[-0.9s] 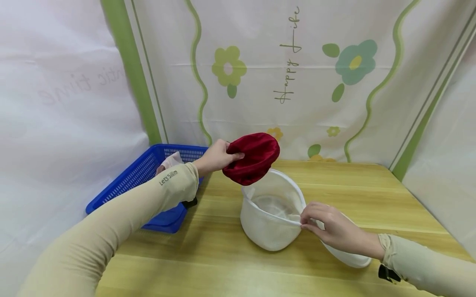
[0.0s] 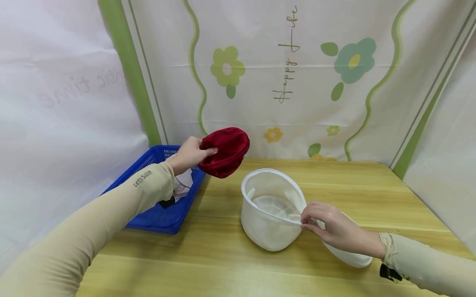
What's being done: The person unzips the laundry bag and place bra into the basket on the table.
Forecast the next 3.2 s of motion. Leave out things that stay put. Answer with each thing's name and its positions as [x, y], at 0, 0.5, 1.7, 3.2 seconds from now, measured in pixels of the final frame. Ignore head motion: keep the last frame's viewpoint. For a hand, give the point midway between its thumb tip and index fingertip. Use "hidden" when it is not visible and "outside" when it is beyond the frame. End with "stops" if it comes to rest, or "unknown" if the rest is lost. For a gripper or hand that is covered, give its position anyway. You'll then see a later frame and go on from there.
dark red bra: [225, 152] [208, 150] [186, 156] hidden
left hand: [213, 153] [194, 152] [170, 159] unknown

